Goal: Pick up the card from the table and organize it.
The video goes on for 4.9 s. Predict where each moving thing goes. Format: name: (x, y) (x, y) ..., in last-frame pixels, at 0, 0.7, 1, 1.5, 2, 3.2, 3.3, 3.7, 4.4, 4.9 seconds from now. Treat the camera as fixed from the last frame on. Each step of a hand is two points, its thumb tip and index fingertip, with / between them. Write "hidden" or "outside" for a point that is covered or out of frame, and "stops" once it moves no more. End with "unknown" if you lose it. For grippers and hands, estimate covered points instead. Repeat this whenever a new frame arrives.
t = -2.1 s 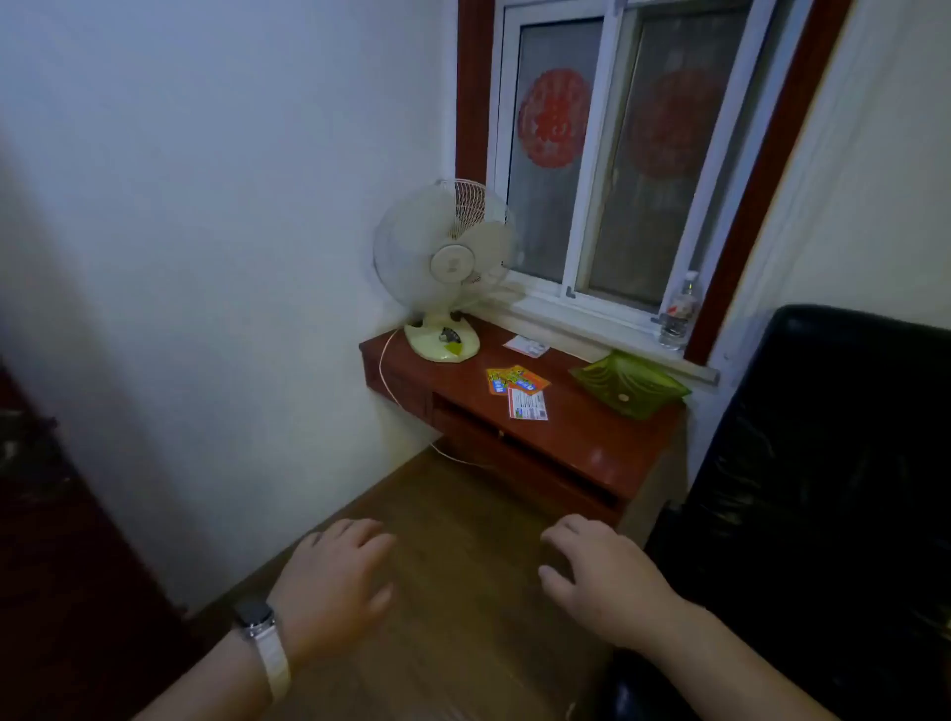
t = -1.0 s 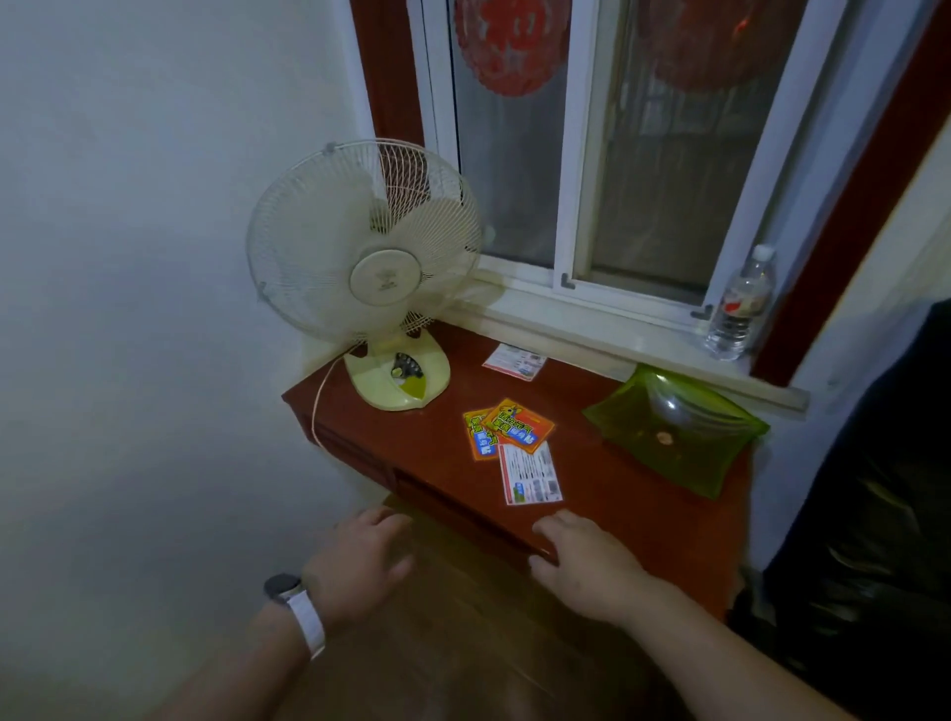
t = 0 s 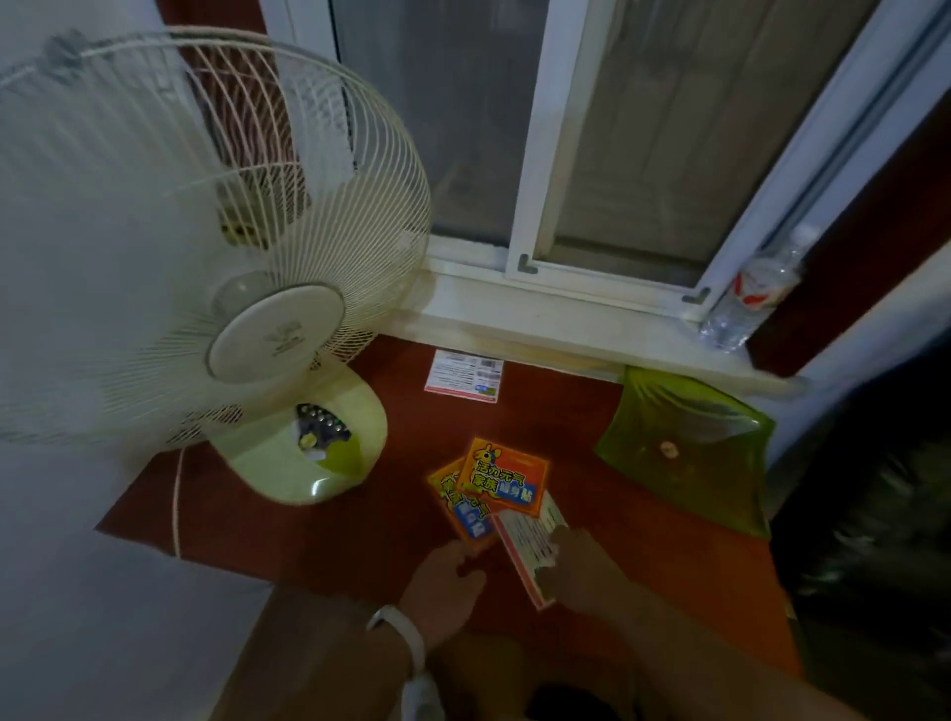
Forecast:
white printed card packet with red stripe: (535, 546) (535, 546) (538, 559) (527, 558) (475, 535) (424, 514) (416, 516) hidden hidden hidden
orange cartoon card packet: (504, 476) (504, 476) (504, 476) (504, 476) (504, 476) (477, 467) (464, 460) (403, 504) (381, 517) (403, 504)
left hand: (478, 583)/(477, 570) (507, 549)/(519, 547) (508, 549)/(519, 553) (506, 541)/(524, 532) (449, 521)/(461, 507) (399, 506)/(413, 489) (394, 500)/(407, 489) (381, 490)/(392, 478) (367, 507)/(368, 489) (392, 492)/(395, 481)
right hand: (535, 567)/(553, 532) (524, 550)/(570, 517) (551, 543)/(554, 542) (539, 543)/(541, 534) (494, 481)/(503, 486) (482, 449)/(486, 449) (469, 442)/(474, 440) (406, 488)/(420, 482) (459, 504)/(492, 474) (442, 507)/(485, 473)

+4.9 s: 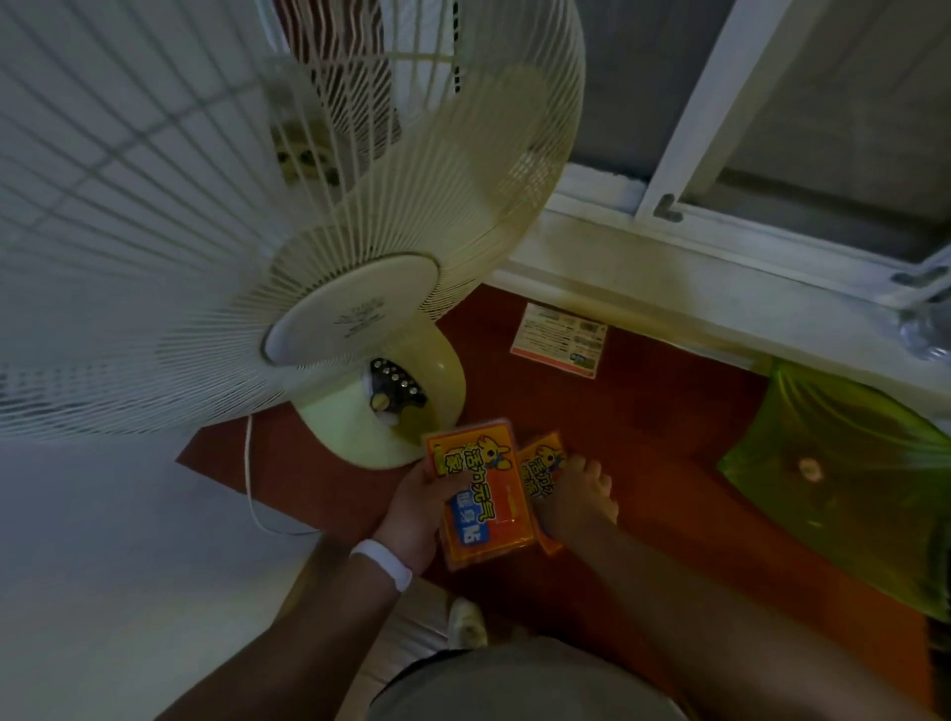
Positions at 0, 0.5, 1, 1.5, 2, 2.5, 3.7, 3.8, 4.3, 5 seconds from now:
orange cartoon card packet: (480, 492) (477, 486) (465, 510) hidden hidden hidden hidden hidden hidden hidden
orange cartoon card packet: (547, 488) (561, 498) (520, 529) (505, 502) (524, 405) (552, 380) (469, 504) (444, 515) hidden hidden
white printed card packet with red stripe: (560, 339) (560, 339) (560, 339) (560, 339) (560, 339) (544, 335) (530, 471) (506, 484) (466, 524) (604, 618)
left hand: (469, 480)/(472, 464) (467, 471)/(471, 453) (471, 472)/(481, 458) (492, 463)/(494, 448) (489, 417)/(486, 408) (507, 411)/(501, 405) (464, 439)/(486, 438) (445, 432)/(489, 432) (460, 484)/(477, 473) (601, 574)/(622, 558)
right hand: (521, 496)/(573, 463) (568, 471)/(576, 472) (546, 472)/(564, 468) (530, 468)/(544, 452) (556, 371)/(563, 324) (540, 368)/(549, 320) (553, 458)/(544, 447) (524, 472)/(516, 456) (470, 541)/(473, 472) (590, 706)/(608, 594)

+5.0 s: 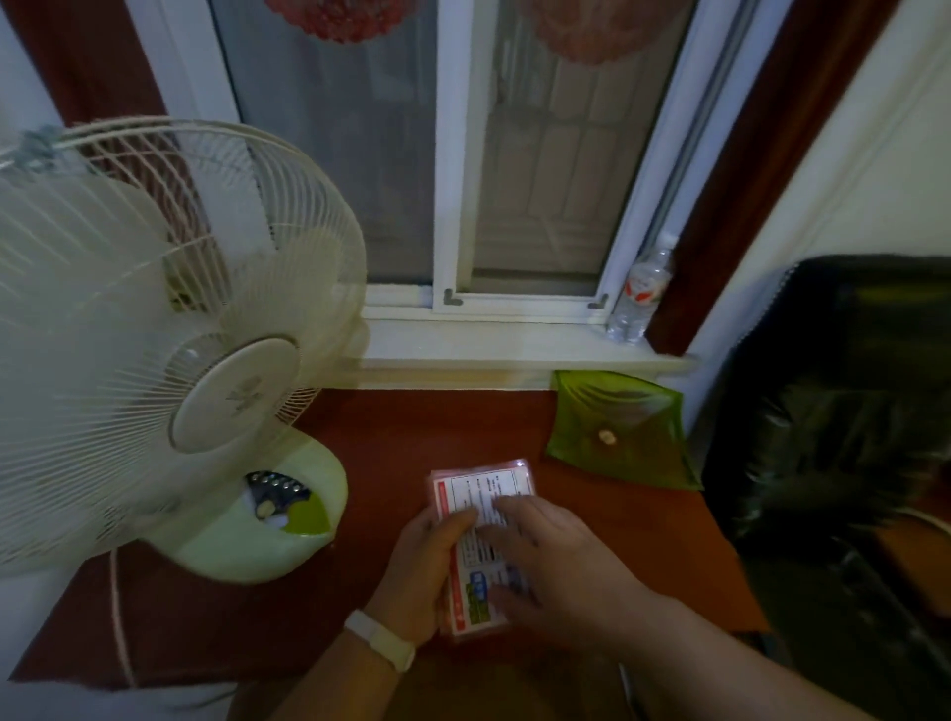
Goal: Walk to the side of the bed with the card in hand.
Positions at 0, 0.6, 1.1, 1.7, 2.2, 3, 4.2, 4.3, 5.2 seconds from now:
white printed card packet with red stripe: (486, 544) outside outside outside hidden hidden hidden hidden hidden
left hand: (472, 513)/(485, 503) outside outside outside unknown
right hand: (490, 594)/(478, 518) outside outside outside unknown

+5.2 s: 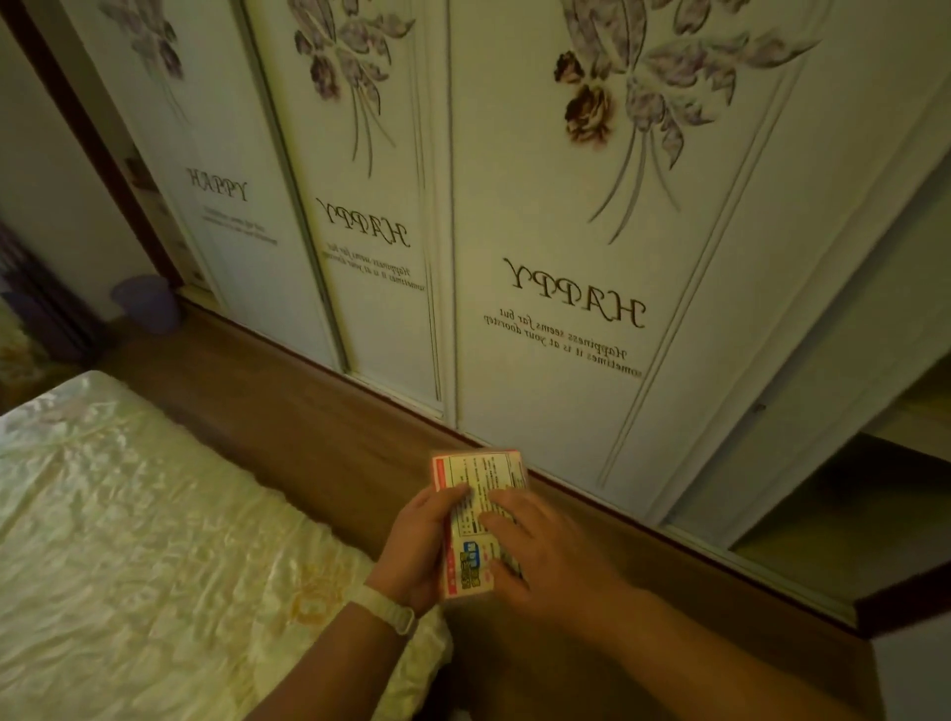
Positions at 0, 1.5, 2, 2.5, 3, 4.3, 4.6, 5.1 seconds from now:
white printed card packet with red stripe: (480, 522) (408, 293) (323, 271) (239, 262) (201, 231) (19, 192) (2, 192) outside
left hand: (472, 490)/(478, 487) (392, 282)/(395, 293) (307, 258)/(312, 272) (222, 251)/(231, 261) (186, 221)/(194, 233) (3, 188)/(18, 197) outside outside
right hand: (484, 560)/(478, 512) (425, 291)/(405, 285) (335, 270)/(321, 263) (253, 263)/(237, 256) (213, 230)/(199, 227) (28, 188)/(10, 181) (10, 186)/outside outside

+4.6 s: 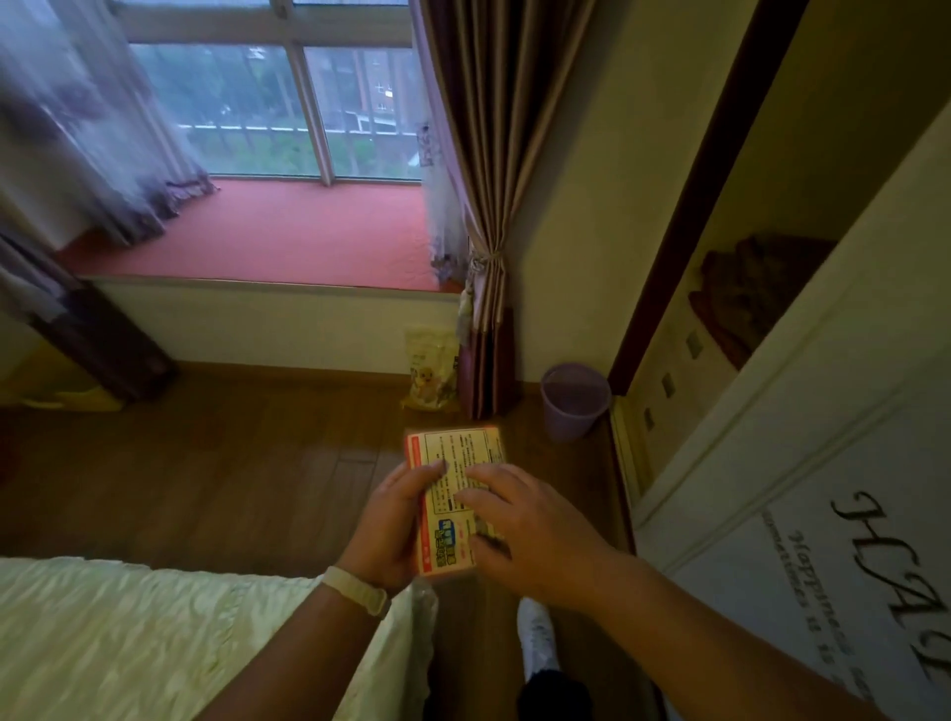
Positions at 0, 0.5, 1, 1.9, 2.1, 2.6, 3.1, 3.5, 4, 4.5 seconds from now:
white printed card packet with red stripe: (456, 500) (482, 340) (416, 296) (181, 258) (153, 256) (117, 218) (1, 247) outside outside outside
left hand: (442, 469)/(458, 460) (468, 319)/(476, 318) (402, 279)/(409, 283) (155, 252)/(167, 256) (127, 250)/(136, 256) (93, 212)/(102, 222) outside outside outside outside
right hand: (467, 535)/(457, 482) (498, 361)/(483, 328) (431, 312)/(414, 287) (204, 262)/(171, 248) (176, 259)/(144, 247) (138, 217)/(104, 209) (25, 242)/outside outside outside outside

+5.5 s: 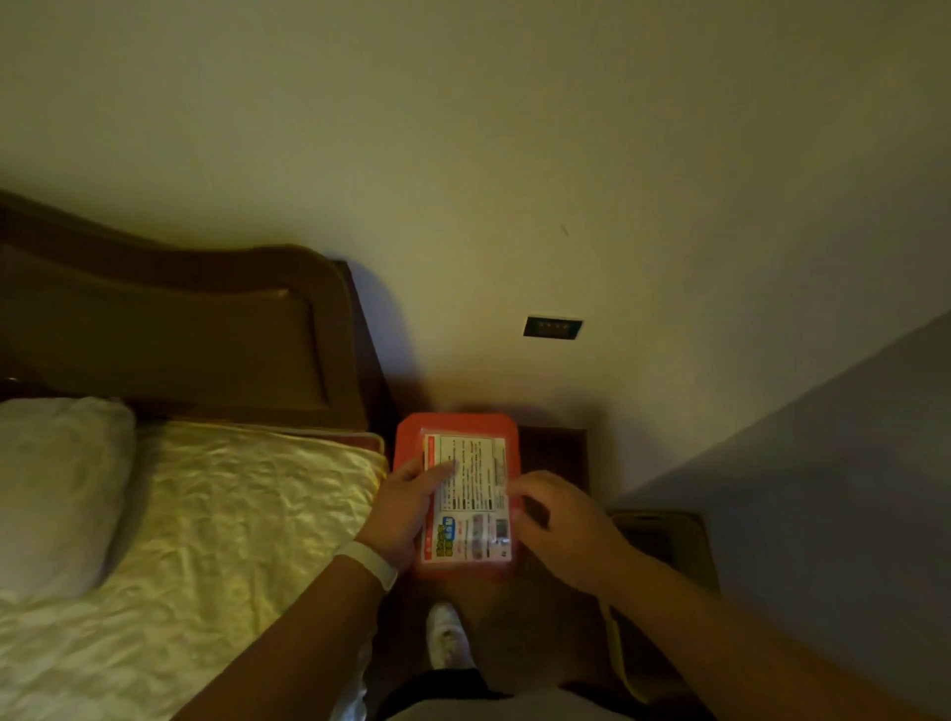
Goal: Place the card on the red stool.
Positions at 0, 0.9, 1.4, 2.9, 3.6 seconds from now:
white printed card packet with red stripe: (467, 497) (497, 449) (487, 444) stops
left hand: (455, 470)/(459, 466) (484, 425)/(493, 434) (469, 434)/(476, 436) (468, 486)/(460, 458) (480, 435)/(463, 407)
right hand: (509, 514)/(501, 494) (515, 449)/(515, 443) (504, 444)/(503, 439) (495, 476)/(501, 443) (489, 435)/(497, 414)

